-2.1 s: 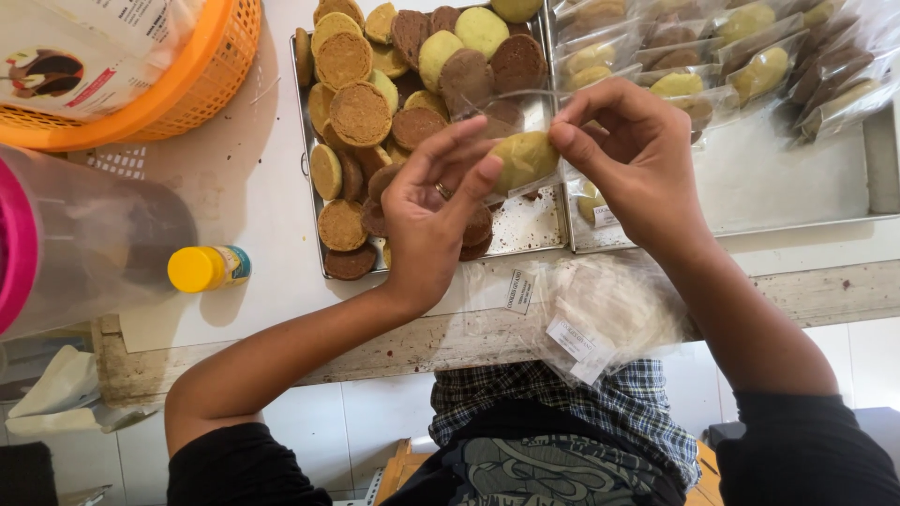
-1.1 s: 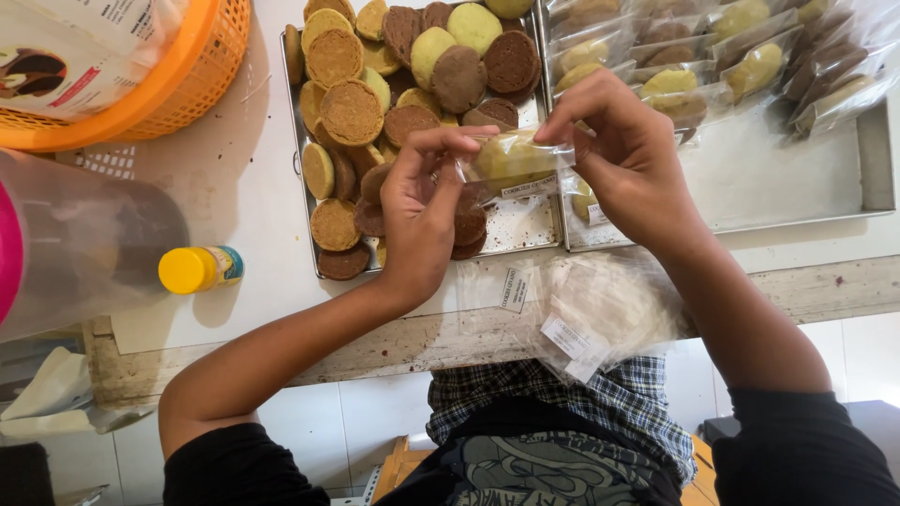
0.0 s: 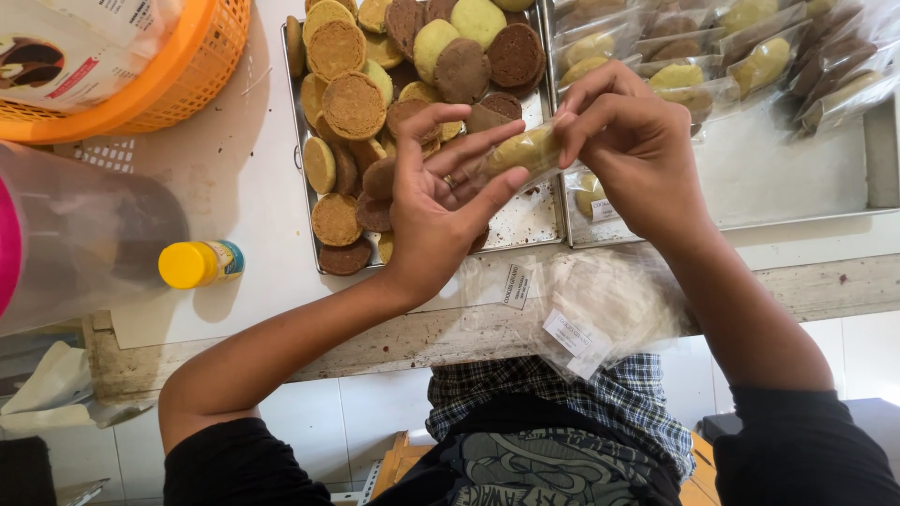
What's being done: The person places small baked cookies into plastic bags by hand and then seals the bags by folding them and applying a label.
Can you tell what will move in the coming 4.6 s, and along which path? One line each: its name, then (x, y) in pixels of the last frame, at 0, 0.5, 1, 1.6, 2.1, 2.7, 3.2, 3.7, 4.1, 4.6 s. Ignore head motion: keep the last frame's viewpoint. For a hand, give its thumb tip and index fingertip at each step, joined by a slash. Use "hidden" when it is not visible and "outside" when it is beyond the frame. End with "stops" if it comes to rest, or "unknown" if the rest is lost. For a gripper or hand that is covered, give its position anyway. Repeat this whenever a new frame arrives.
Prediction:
green cookie in clear bag: (522, 152) (519, 158) (526, 158) (517, 164) (522, 149) (509, 135) stops
left hand: (519, 179)/(470, 121) (523, 182)/(476, 107) (510, 168)/(512, 115) (477, 156)/(510, 125) (503, 164)/(503, 123) (509, 172)/(477, 94) (504, 168)/(473, 105) (500, 173)/(470, 109) (496, 180)/(467, 123) (483, 159)/(493, 130)
right hand: (547, 130)/(559, 158) (536, 149)/(535, 106) (540, 139)/(538, 127) (546, 132)/(543, 122) (556, 119)/(554, 110) (541, 131)/(572, 84) (544, 130)/(572, 87) (537, 140)/(566, 80) (540, 144)/(546, 111) (536, 147)/(537, 114)

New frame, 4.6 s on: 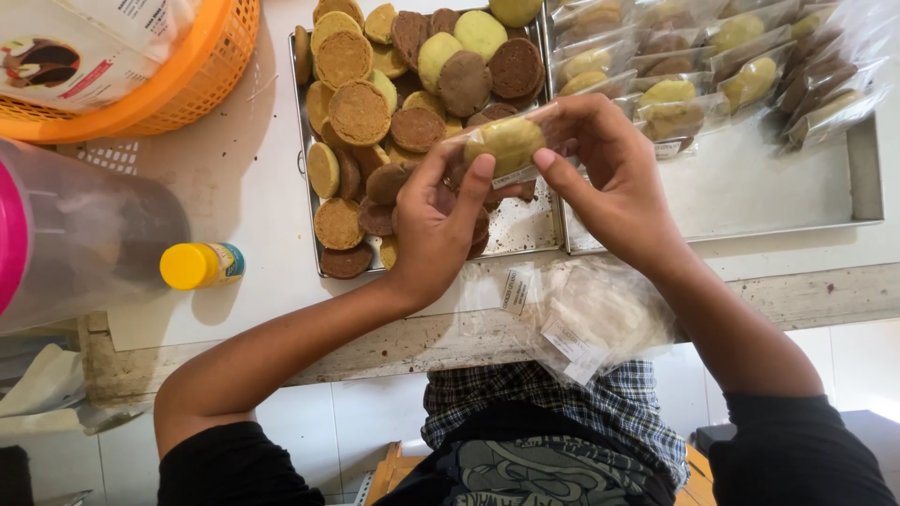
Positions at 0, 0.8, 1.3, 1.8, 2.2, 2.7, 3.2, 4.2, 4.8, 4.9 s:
green cookie in clear bag: (505, 145) (508, 150) (508, 155) (504, 161) (511, 171) (514, 175) (515, 178) (561, 225) (824, 96) (796, 97)
left hand: (486, 164)/(495, 137) (484, 170)/(501, 145) (461, 164)/(493, 143) (465, 164)/(494, 148) (476, 168)/(509, 143) (471, 169)/(511, 148) (467, 172)/(506, 151) (550, 255)/(518, 164) (544, 302)/(568, 198) (538, 294)/(567, 195)
right hand: (536, 154)/(538, 122) (542, 142)/(533, 135) (549, 135)/(539, 137) (542, 144)/(536, 143) (532, 162)/(524, 134) (548, 143)/(537, 164) (569, 129)/(534, 148) (569, 255)/(566, 217) (831, 124)/(843, 88) (811, 118)/(843, 75)

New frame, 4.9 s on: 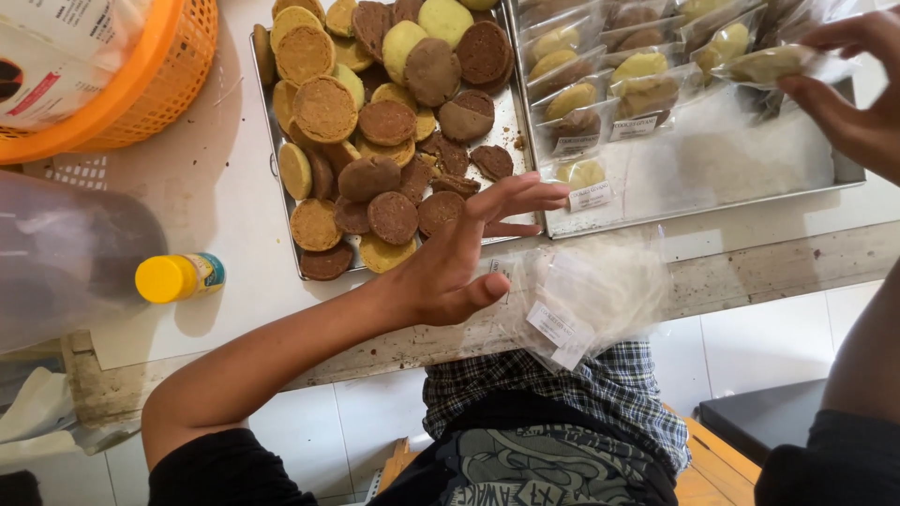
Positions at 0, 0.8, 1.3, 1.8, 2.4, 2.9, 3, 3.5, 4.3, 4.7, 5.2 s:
green cookie in clear bag: (766, 65) (708, 79) (705, 79) (713, 80) stops
green cookie in clear bag: (579, 177) (579, 177) (579, 177) (579, 177) (579, 177) (579, 177) (579, 177) (579, 177) (574, 196) (578, 204) (578, 175)
left hand: (507, 284)/(531, 181) (503, 279)/(544, 188) (501, 274)/(545, 191) (499, 278)/(545, 198) (545, 360)/(538, 343) (546, 361)/(532, 338) (543, 361)/(532, 338) (542, 365)/(529, 344) (544, 365)/(531, 343) (545, 362)/(532, 340) (542, 360)/(546, 352)
right hand: (783, 86)/(812, 39) (727, 80)/(721, 54) (723, 90)/(727, 43) (731, 99)/(729, 38) (630, 199)/(610, 161) (628, 280)/(626, 222) (631, 282)/(660, 244) (599, 206)/(640, 185) (578, 223)/(606, 180) (593, 216)/(589, 183) (594, 193)/(590, 169)

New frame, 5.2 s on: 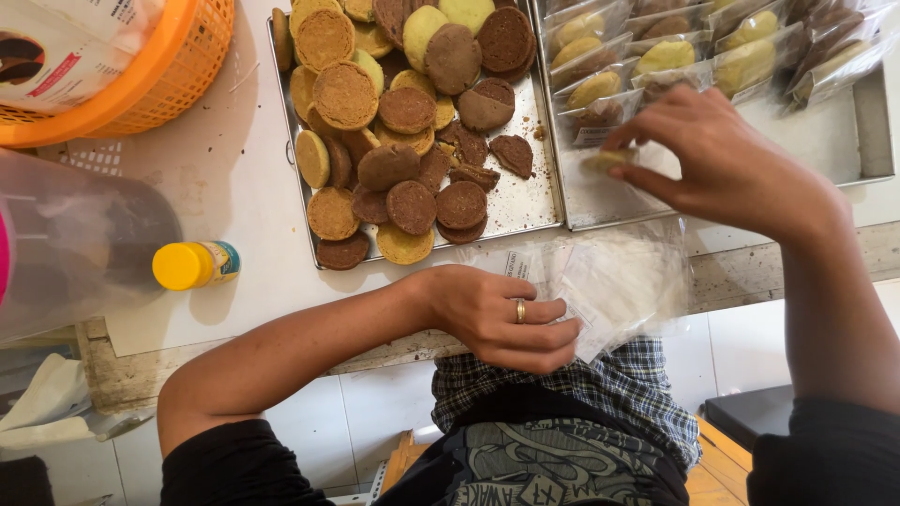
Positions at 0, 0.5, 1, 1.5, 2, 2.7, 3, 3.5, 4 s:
green cookie in clear bag: (607, 162) (589, 136) (597, 136) stops
empty clear bag with label: hidden hidden hidden (574, 315) (562, 315) (469, 353) stops
left hand: (561, 351)/(565, 344) (557, 360)/(569, 362) (556, 361)/(569, 365) (559, 346)/(553, 337) (567, 348)/(559, 317) (566, 251)/(548, 183) (552, 241)/(554, 190) (555, 242)/(544, 191) (551, 239)/(552, 215)
right hand: (615, 183)/(611, 159) (599, 151)/(592, 114) (605, 159)/(597, 105) (617, 333)/(607, 247) (625, 265)/(624, 244) (617, 267)/(617, 230) (617, 282)/(625, 175) (636, 261)/(612, 213) (646, 238)/(614, 257)

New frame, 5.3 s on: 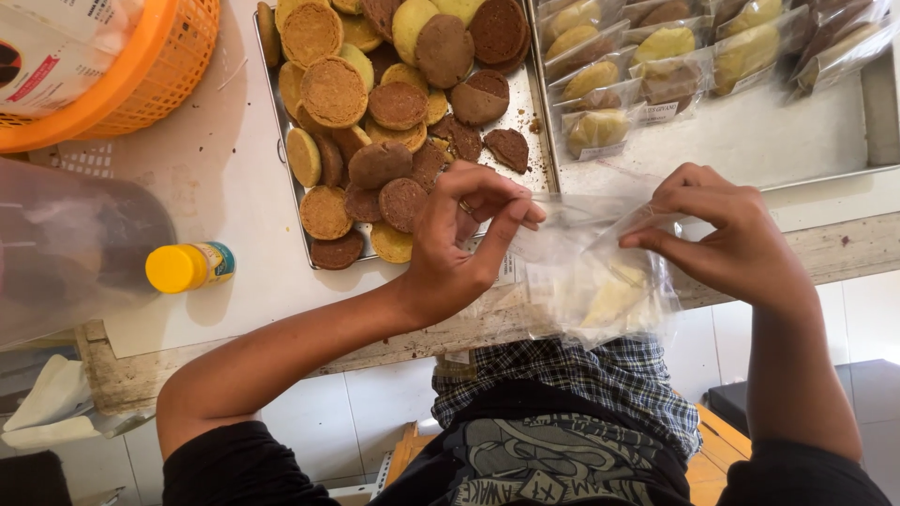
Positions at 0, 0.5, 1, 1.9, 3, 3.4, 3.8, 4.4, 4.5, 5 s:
empty clear bag with label: (577, 232) (525, 189) (547, 184) (560, 191) (560, 195) (554, 198) (551, 214) (552, 193) stops
left hand: (522, 212)/(511, 190) (474, 179)/(446, 163) (490, 179)/(459, 139) (516, 194)/(502, 181) (534, 215)/(512, 188) (534, 218)/(509, 187) (529, 218)/(529, 205) (497, 192)/(503, 130) (508, 192)/(510, 135) (512, 197)/(530, 161)
right hand: (630, 251)/(626, 230) (647, 221)/(651, 191) (645, 212)/(651, 164) (604, 188)/(605, 164) (582, 182)/(650, 142) (572, 210)/(588, 196) (569, 237)/(558, 205) (597, 199)/(568, 195) (584, 195)/(568, 193) (565, 204)/(561, 182)

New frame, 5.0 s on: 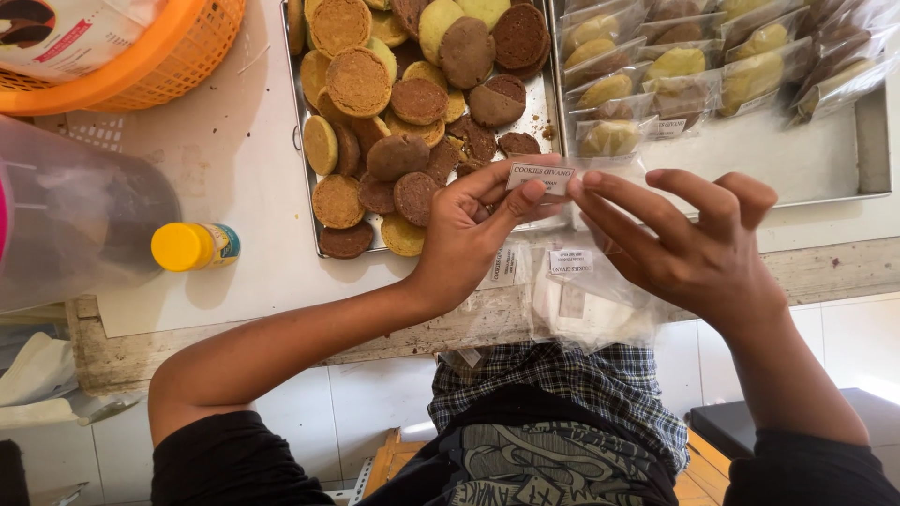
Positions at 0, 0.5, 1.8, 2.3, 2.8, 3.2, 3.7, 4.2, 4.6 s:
empty clear bag with label: (577, 190) (579, 197) (576, 201) (576, 195) (577, 191) (575, 195) (588, 216) (587, 213) (584, 208)
dark round cookie: hidden hidden hidden hidden hidden (509, 49) (516, 156) stops
left hand: (539, 192)/(556, 160) (534, 186)/(563, 161) (524, 177)/(569, 182) (516, 170)/(561, 183) (513, 174)/(559, 183) (513, 176)/(561, 190) (524, 198)/(574, 204) (520, 191)/(564, 207) (514, 185)/(554, 207)
right hand: (582, 207)/(583, 184) (563, 243)/(558, 213) (542, 278)/(544, 217) (585, 50)/(593, 26) (523, 64)/(520, 2) (513, 55)/(529, 54) (559, 170)/(536, 162) (547, 148)/(529, 145) (571, 165)/(510, 149)

